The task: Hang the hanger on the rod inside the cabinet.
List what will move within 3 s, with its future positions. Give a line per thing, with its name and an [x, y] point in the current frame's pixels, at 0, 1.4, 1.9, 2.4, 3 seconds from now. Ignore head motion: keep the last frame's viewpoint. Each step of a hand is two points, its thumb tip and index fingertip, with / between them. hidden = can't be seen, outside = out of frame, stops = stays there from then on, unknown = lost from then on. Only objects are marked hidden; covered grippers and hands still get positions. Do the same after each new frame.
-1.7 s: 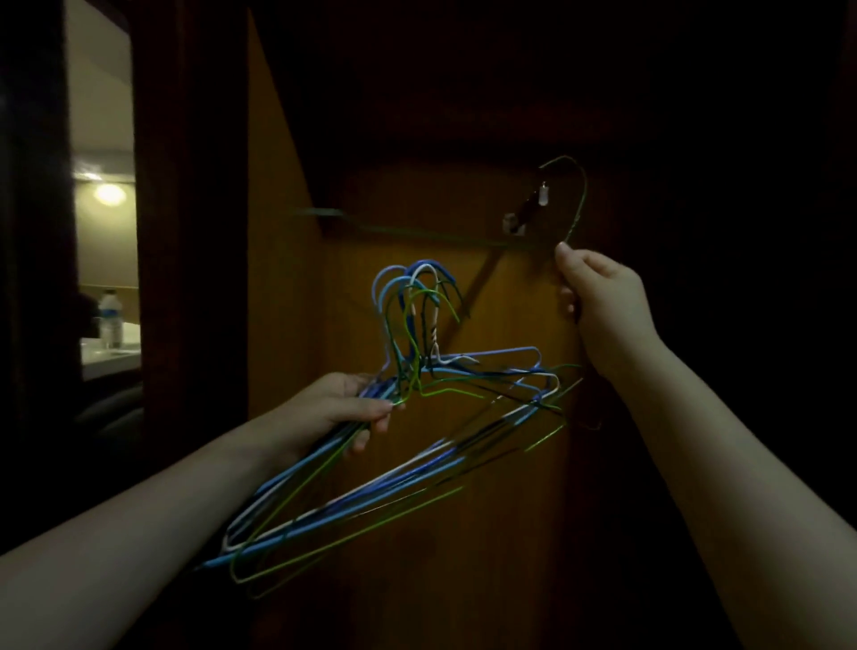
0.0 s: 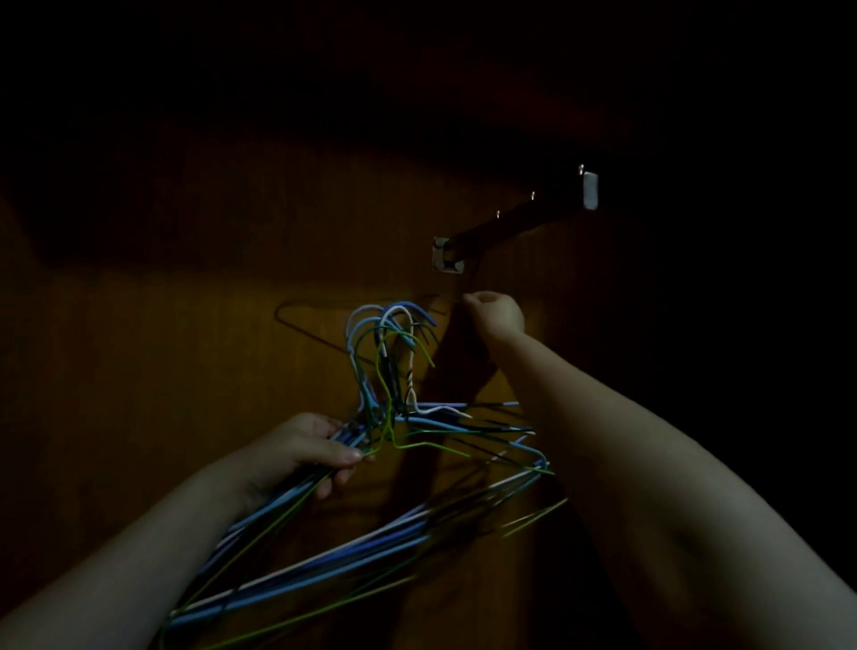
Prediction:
bunch of colored wire hangers: [375, 482] [328, 485] [336, 486] [372, 543] [410, 564]
dark green wire hanger: [422, 342] [411, 335] [429, 369] stops
lime green wire hanger: [375, 523] [340, 521] [342, 509] [376, 578] [421, 598]
left hand: [363, 455]/[351, 461] [332, 457]/[332, 465] [333, 454]/[327, 462] [368, 498]/[369, 504] [411, 501]/[415, 513]
right hand: [463, 295]/[458, 298] [456, 303]/[459, 294] [468, 311]/[470, 288] [405, 439]/[408, 430] [418, 479]/[433, 475]

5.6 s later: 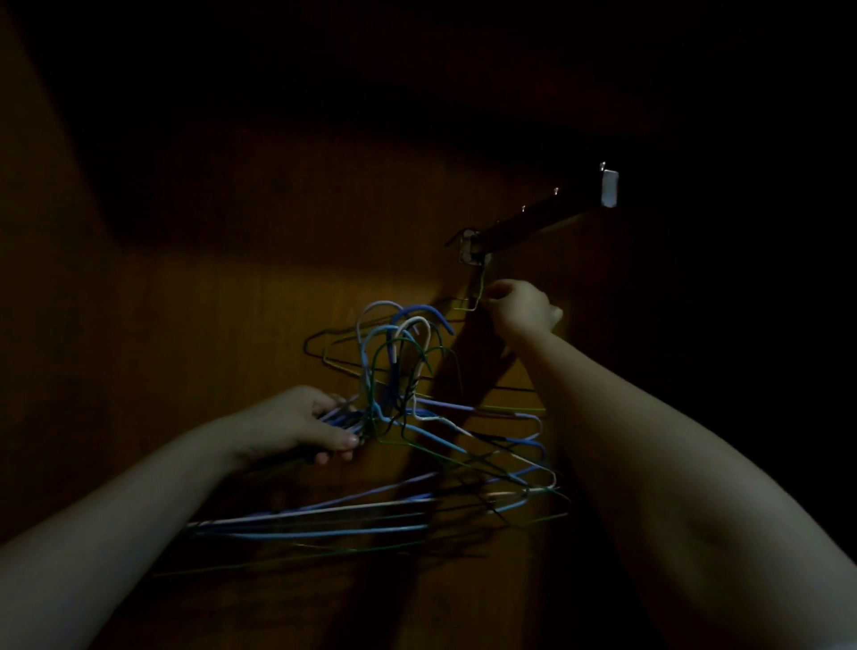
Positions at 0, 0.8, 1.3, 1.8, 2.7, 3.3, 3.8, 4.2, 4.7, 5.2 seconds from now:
bunch of colored wire hangers: [382, 462] [413, 599] [427, 639] [433, 648] [414, 608] [421, 458] [408, 461] [399, 463] [428, 617] outside
green wire hanger: hidden hidden outside outside [643, 531] [502, 351] [477, 355] [458, 359] stops
light blue hanger: hidden hidden hidden hidden outside [396, 478] [388, 480] [382, 481] hidden hidden
white wire hanger: hidden hidden hidden hidden [431, 629] [428, 467] [414, 468] [405, 469] hidden hidden
left hand: [358, 451]/[346, 446] [394, 560]/[394, 564] [414, 605]/[427, 601] [434, 598]/[437, 599] [390, 579]/[410, 541] [402, 426]/[412, 399] unknown
right hand: [493, 291]/[489, 285] [443, 488]/[450, 502] [429, 559]/[452, 557] [461, 559]/[464, 550] [657, 439]/[637, 432] [544, 284]/[533, 285] unknown

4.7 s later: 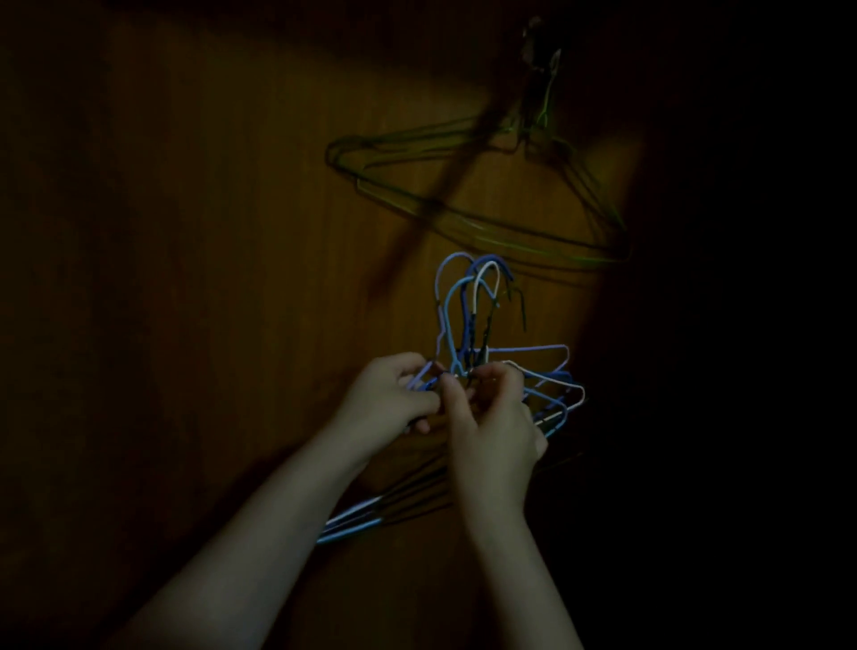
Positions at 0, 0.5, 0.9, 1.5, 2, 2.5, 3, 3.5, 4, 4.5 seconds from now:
bunch of colored wire hangers: [449, 415] [467, 470] [470, 474] [434, 406] [464, 302] [439, 241] [435, 260] [434, 362] [438, 451] [440, 449]
dark green wire hanger: hidden [477, 481] [487, 486] [673, 396] [585, 255] [496, 168] [490, 182] stops
light blue hanger: hidden hidden hidden [403, 428] [435, 316] [420, 255] [417, 274] [427, 380] [438, 489] [447, 524]
white wire hanger: hidden hidden hidden [449, 415] [479, 307] [451, 252] [440, 266] [447, 360] [453, 451] [447, 453]
left hand: [447, 403]/[446, 388] [462, 443]/[464, 426] [468, 445]/[466, 433] [430, 365]/[437, 344] [464, 255]/[470, 237] [445, 203]/[447, 189] [438, 220]/[430, 216] [423, 327]/[427, 318] [430, 421]/[443, 414] [409, 426]/[440, 416]
right hand: [446, 366]/[470, 364] [479, 409]/[493, 400] [502, 412]/[512, 415] [711, 324]/[696, 312] [644, 181]/[627, 188] [578, 61]/[572, 69] [557, 103]/[549, 102] [462, 305]/[465, 300] [425, 393]/[453, 402] [425, 420]/[445, 423]

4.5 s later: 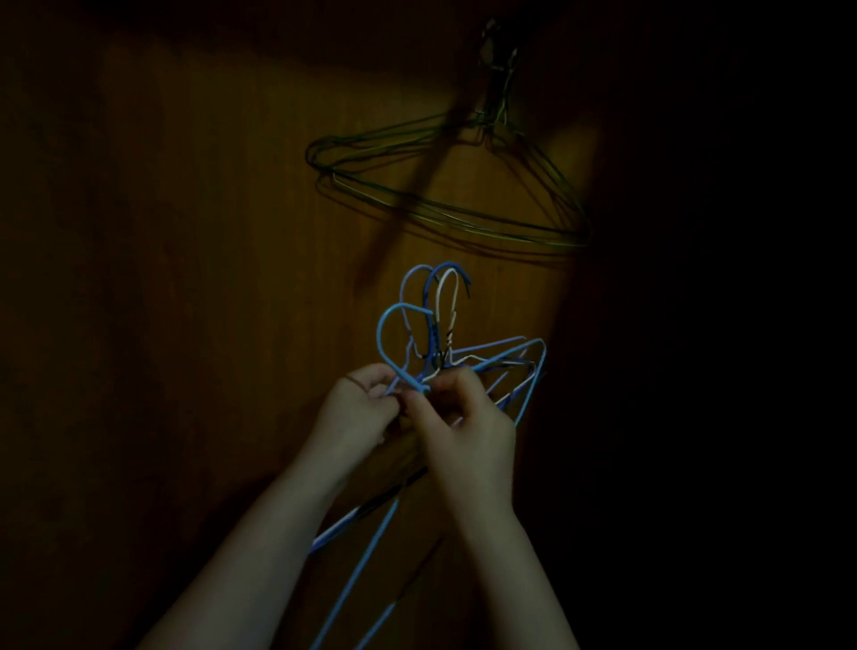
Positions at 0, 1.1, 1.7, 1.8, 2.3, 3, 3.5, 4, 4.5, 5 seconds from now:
bunch of colored wire hangers: [422, 415] [426, 272] [409, 232] [406, 234] [412, 246] [419, 351] [435, 383] [421, 383] [390, 335] [415, 351]
light blue hanger: [428, 476] [519, 196] [469, 169] [469, 172] [481, 179] stops
white wire hanger: [428, 418] [424, 286] [408, 254] [408, 253] [411, 264] [434, 360] [454, 395] [465, 392] [534, 284] [507, 190]
dark green wire hanger: hidden hidden hidden hidden hidden hidden hidden hidden [411, 350] [427, 363]
dark blue hanger: hidden hidden hidden hidden hidden hidden hidden hidden [390, 339] [415, 357]
lavender wire hanger: hidden hidden hidden hidden hidden [399, 338] [416, 375] [406, 376] [376, 328] [403, 345]
left hand: [394, 397]/[420, 386] [431, 225]/[424, 216] [412, 184]/[411, 176] [413, 185]/[410, 179] [420, 199]/[409, 189] [416, 312]/[411, 305] [421, 326]/[424, 334] [396, 327]/[405, 331] [357, 282]/[366, 279] [386, 310]/[395, 311]
right hand: [406, 388]/[424, 390] [582, 121]/[568, 140] [509, 77]/[514, 87] [506, 83]/[510, 94] [523, 101]/[517, 92] [440, 279]/[457, 275] [458, 308]/[460, 318] [468, 307]/[476, 322] [602, 204]/[594, 216] [570, 121]/[557, 137]

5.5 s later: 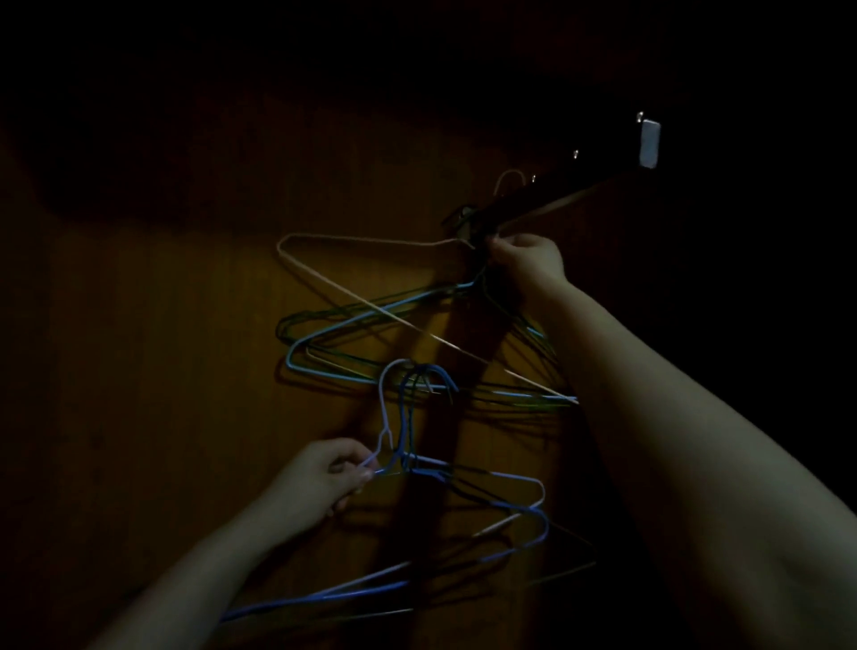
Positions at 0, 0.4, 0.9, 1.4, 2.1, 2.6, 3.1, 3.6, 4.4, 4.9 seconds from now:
bunch of colored wire hangers: [395, 516] [403, 510] [398, 548] [391, 618] outside outside [366, 549] [371, 423] [350, 460] outside
white wire hanger: [449, 302] [441, 339] [455, 349] stops
dark green wire hanger: [415, 536] [416, 525] [413, 553] [416, 623] outside [580, 609] [514, 455] [444, 311] [446, 346] [446, 346]
dark blue hanger: [395, 525] [403, 517] [398, 558] [391, 633] outside outside [368, 558] [378, 430] [358, 466] outside
lavender wire hanger: [386, 509] [394, 500] [384, 549] [376, 609] outside outside [358, 535] [372, 410] [344, 453] [360, 647]
left hand: [368, 470]/[377, 473] [377, 464]/[386, 465] [375, 496]/[386, 499] [370, 557]/[381, 565] [354, 603]/[367, 586] [407, 604]/[413, 574] [387, 470]/[385, 450] [387, 346]/[399, 335] [359, 387]/[364, 392] [353, 553]/[374, 567]
right hand: [488, 239]/[486, 248] [473, 270]/[486, 280] [478, 357]/[493, 352] [393, 530]/[421, 516] [531, 557]/[543, 562] [602, 517]/[592, 532] [544, 382]/[540, 381] [511, 227]/[504, 238] [500, 290]/[494, 302] [379, 575]/[409, 538]

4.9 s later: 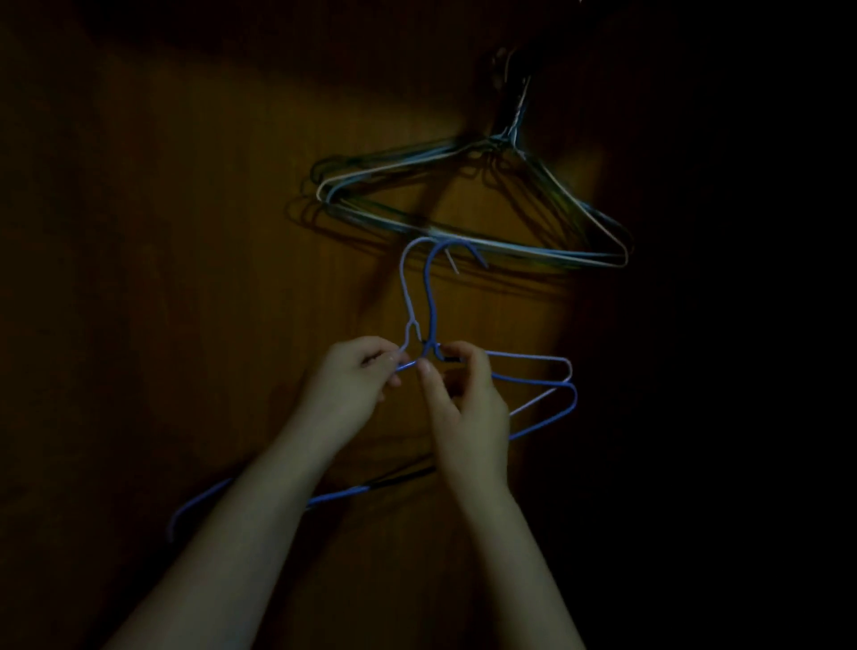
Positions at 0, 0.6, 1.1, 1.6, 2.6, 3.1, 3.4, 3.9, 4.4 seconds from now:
dark blue hanger: [415, 426] [474, 507] [562, 412] [515, 234] [469, 205] [482, 203] stops
lavender wire hanger: [402, 405] [399, 492] [374, 455] [410, 317] [396, 301] [386, 407] [412, 440] [514, 450] [535, 323]
left hand: [394, 346]/[411, 355] [401, 419]/[420, 433] [402, 390]/[395, 378] [435, 233]/[426, 230] [421, 226]/[420, 235] [384, 348]/[393, 340] [401, 398]/[410, 411] [457, 377]/[476, 378] [484, 273]/[488, 249]
right hand: [417, 357]/[438, 339] [477, 419]/[494, 421] [591, 359]/[601, 359] [590, 167]/[576, 173] [523, 123]/[526, 126] [394, 346]/[408, 346] [412, 379]/[431, 377] [527, 379]/[521, 360] [601, 265]/[583, 257]

